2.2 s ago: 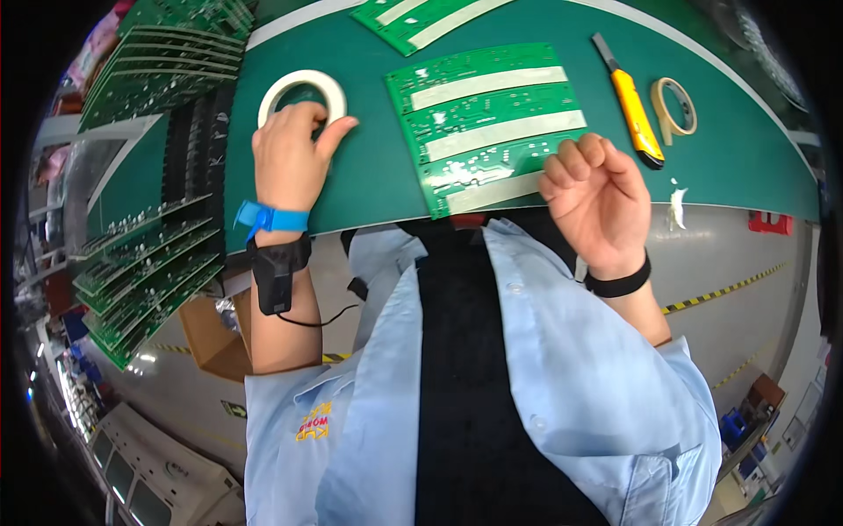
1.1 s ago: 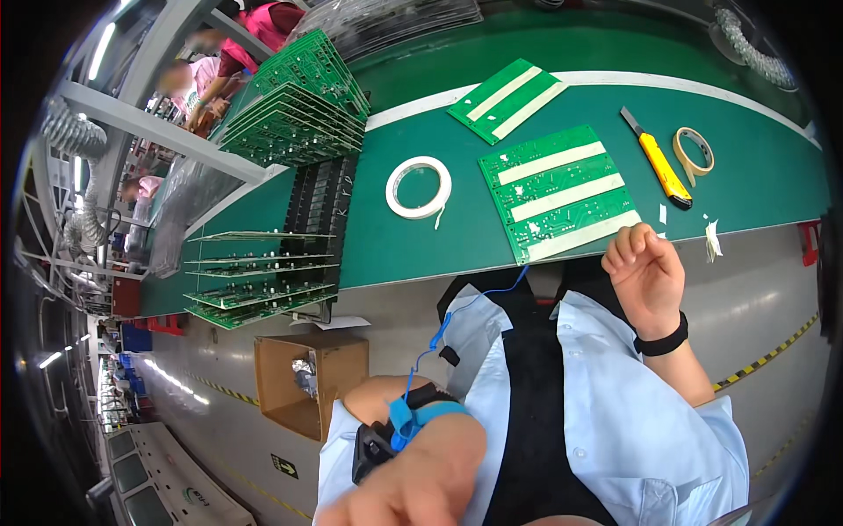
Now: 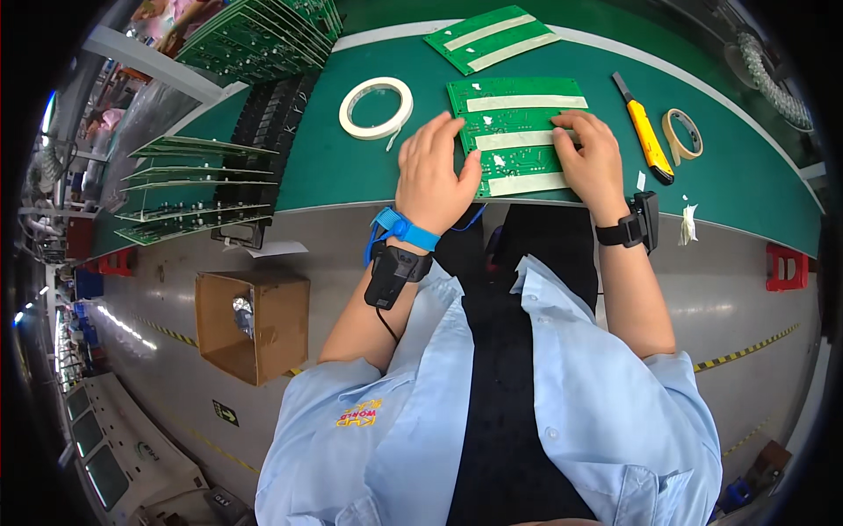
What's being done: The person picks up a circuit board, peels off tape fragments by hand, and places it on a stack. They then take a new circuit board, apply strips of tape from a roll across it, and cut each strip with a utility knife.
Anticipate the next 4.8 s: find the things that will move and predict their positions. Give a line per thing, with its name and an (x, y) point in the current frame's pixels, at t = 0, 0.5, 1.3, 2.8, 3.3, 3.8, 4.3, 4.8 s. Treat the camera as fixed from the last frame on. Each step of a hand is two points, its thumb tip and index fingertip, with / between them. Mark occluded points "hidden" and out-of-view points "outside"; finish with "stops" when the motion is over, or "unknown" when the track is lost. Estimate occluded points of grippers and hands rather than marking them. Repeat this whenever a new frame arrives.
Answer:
green circuit board with three tape strips: (522, 135) (527, 125) (531, 112) (541, 144) (541, 151) (529, 152) stops
left hand: (472, 156)/(455, 122) (494, 161)/(432, 90) (477, 178)/(463, 110) (477, 191)/(462, 131) (486, 209)/(461, 139) (474, 193)/(461, 137) (483, 196)/(467, 143) (477, 191)/(466, 141)
right hand: (557, 132)/(557, 124) (567, 141)/(563, 127) (635, 128)/(648, 105) (671, 163)/(663, 127) (669, 166)/(659, 130) (652, 155)/(637, 129) (638, 150)/(622, 135) (638, 148)/(623, 130)

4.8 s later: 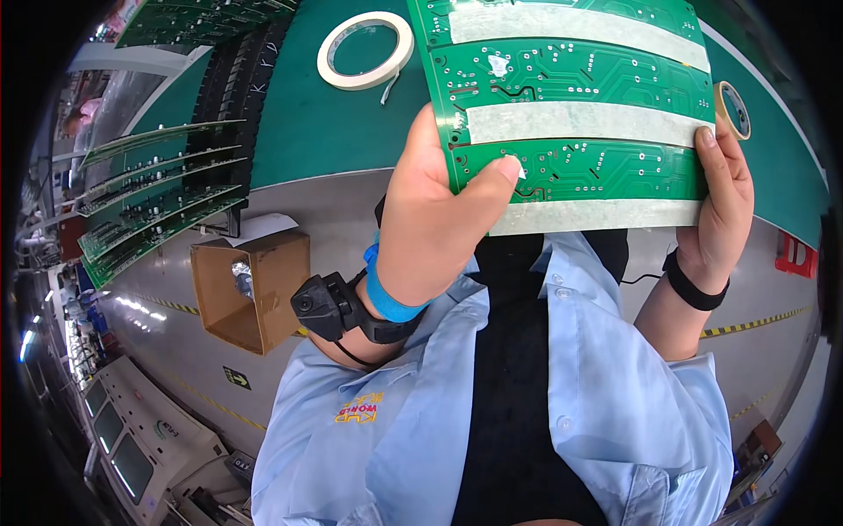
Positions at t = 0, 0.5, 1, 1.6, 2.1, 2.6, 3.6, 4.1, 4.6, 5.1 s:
green circuit board with three tape strips: (574, 108) (578, 110) (578, 100) (562, 111) (568, 114) (552, 124) (546, 139) (500, 27) (189, 19) (164, 74)
left hand: (511, 167)/(495, 95) (511, 161)/(488, 99) (491, 148)/(490, 95) (471, 99)/(465, 56) (475, 117)/(471, 69) (402, 64)/(422, 40) (392, 65)/(407, 64) (359, 80)/(389, 41) (277, 121)/(280, 93) (375, 122)/(368, 109)
right hand: (708, 132)/(687, 103) (709, 139)/(695, 108) (710, 148)/(697, 110) (695, 162)/(691, 118) (694, 166)/(690, 119) (679, 168)/(676, 125) (667, 180)/(667, 138) (800, 173)/(672, 47) outside (164, 52)/(186, 32)

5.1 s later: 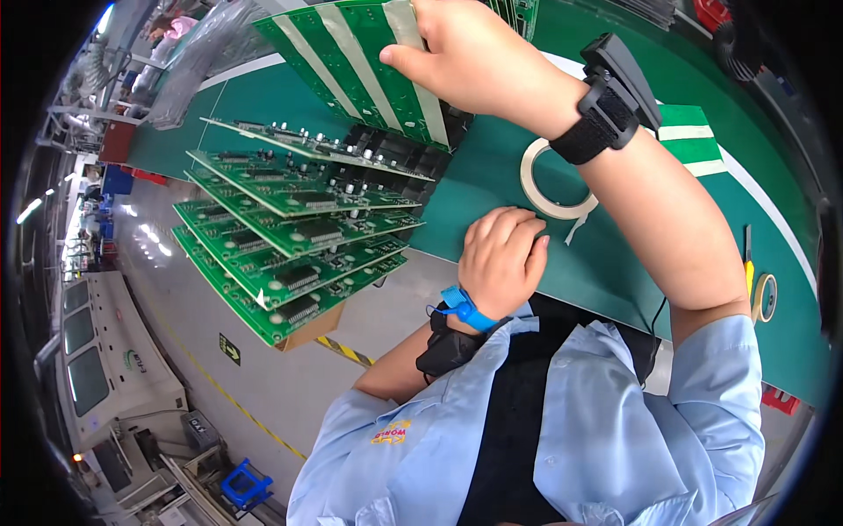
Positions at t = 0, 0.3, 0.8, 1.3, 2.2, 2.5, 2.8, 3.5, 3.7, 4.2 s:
green circuit board with three tape strips: (362, 68) (355, 66) (330, 78) (347, 114) stops
green circuit board with round holes: hidden hidden hidden hidden (693, 103) (729, 261) (682, 280) (658, 270) (657, 256) (659, 234)
left hand: (540, 240)/(540, 227) (539, 243)/(541, 228) (540, 244)/(541, 228) (546, 243)/(542, 228) (539, 238)/(541, 228) (631, 298)/(645, 289) (645, 293)/(647, 247) (624, 267)/(623, 219) (619, 249)/(618, 207) (561, 208)/(561, 183)
right hand: (395, 53)/(424, 47) (395, 60)/(412, 50) (369, 102)/(381, 80) (488, 7)/outside unknown

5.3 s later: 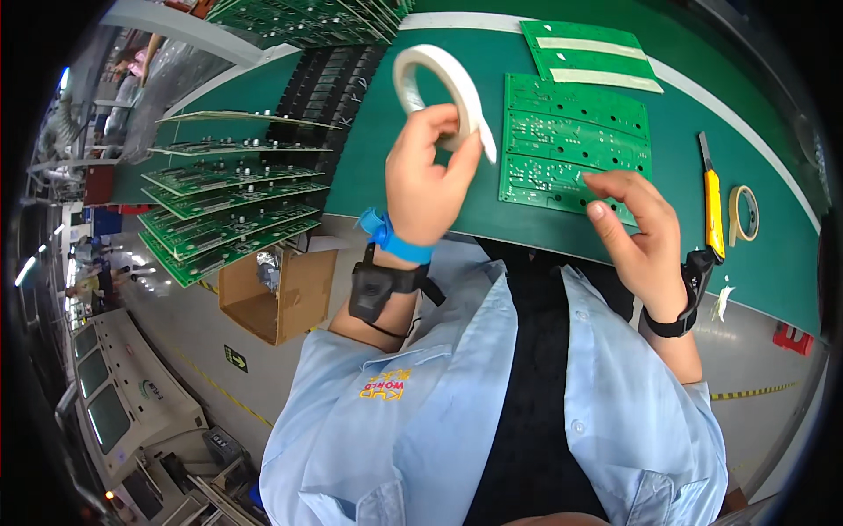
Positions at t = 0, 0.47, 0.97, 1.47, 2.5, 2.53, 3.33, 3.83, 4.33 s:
white tape roll: (439, 97) (469, 45) (464, 48) stops
beige masking tape roll: (744, 213) (744, 213) (745, 199) (720, 168) (538, 196) (540, 197) (451, 205) (441, 222) (454, 210)
left hand: (476, 139)/(462, 116) (485, 77)/(481, 73) (508, 90)/(510, 78) (568, 185)/(580, 175) (498, 170)/(541, 96) (508, 176)/(545, 99) (470, 213)/(413, 120) (492, 217)/(492, 195) (493, 204)/(491, 188)
right hand: (590, 207)/(591, 180) (704, 164)/(703, 150) (735, 195)/(743, 184) (741, 212)/(724, 189) (604, 224)/(582, 197) (599, 226)/(579, 200) (669, 279)/(676, 291) (654, 255)/(646, 249) (652, 239)/(661, 206)

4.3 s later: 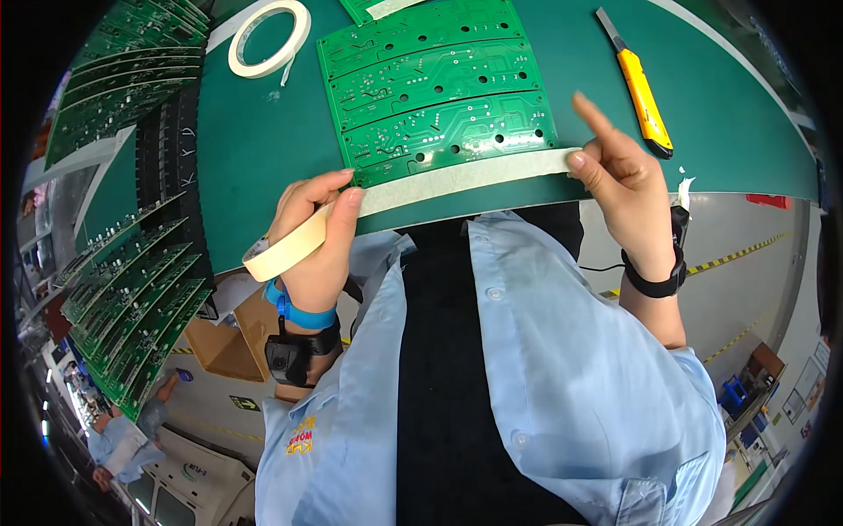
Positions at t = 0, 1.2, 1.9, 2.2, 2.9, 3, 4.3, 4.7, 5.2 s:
beige masking tape roll: (291, 242) (292, 227) (298, 225) (299, 222) (298, 219) (298, 220) (303, 224) (306, 231) (314, 241)
left hand: (354, 195)/(345, 178) (363, 172)/(351, 151) (368, 167)/(357, 157) (369, 167)/(355, 165) (363, 166)/(354, 164) (363, 166)/(354, 164) (366, 169)/(360, 165) (370, 176)/(365, 172) (374, 178)/(370, 160)
right hand: (568, 156)/(569, 111) (547, 138)/(571, 79) (548, 137)/(565, 85) (548, 137)/(561, 90) (547, 145)/(562, 96) (545, 146)/(562, 99) (496, 189)/(493, 133) (544, 150)/(550, 109) (437, 168)/(415, 129)

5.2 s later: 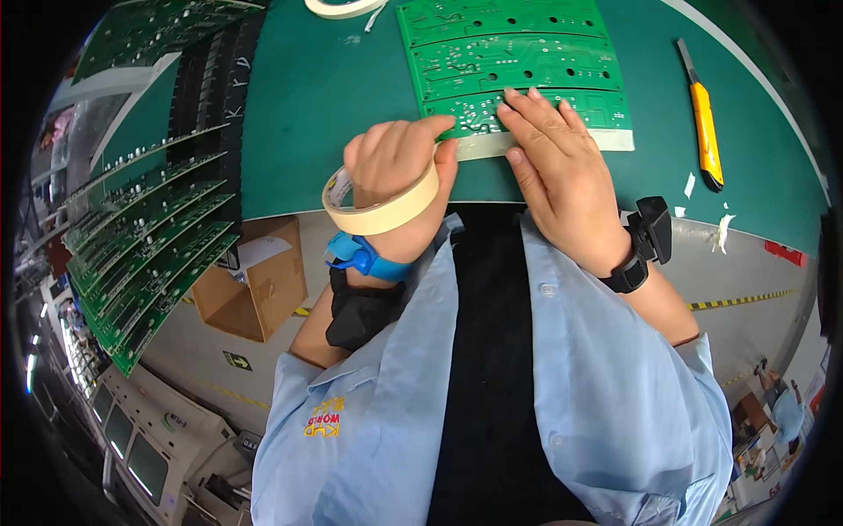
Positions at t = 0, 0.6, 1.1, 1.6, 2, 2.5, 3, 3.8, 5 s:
beige masking tape roll: (381, 197) (367, 212) (372, 206) (373, 204) (373, 203) (398, 229) (393, 215) (382, 182) (379, 171)
yellow utility knife: (703, 121) (703, 121) (703, 121) (703, 121) (703, 121) (703, 121) (702, 113) (509, 213) (499, 208)
left hand: (446, 147)/(448, 127) (432, 155)/(416, 161) (432, 153)/(417, 158) (431, 153)/(416, 157) (424, 154)/(414, 130) (449, 166)/(451, 159) (448, 158)/(443, 141) (444, 143)/(435, 139) (446, 145)/(439, 146)
right hand: (516, 151)/(502, 107) (508, 153)/(501, 113) (510, 152)/(500, 113) (505, 161)/(486, 125) (514, 152)/(492, 125) (628, 127)/(629, 99) (700, 121)/(714, 115) (513, 217)/(507, 172) (502, 250)/(490, 173)

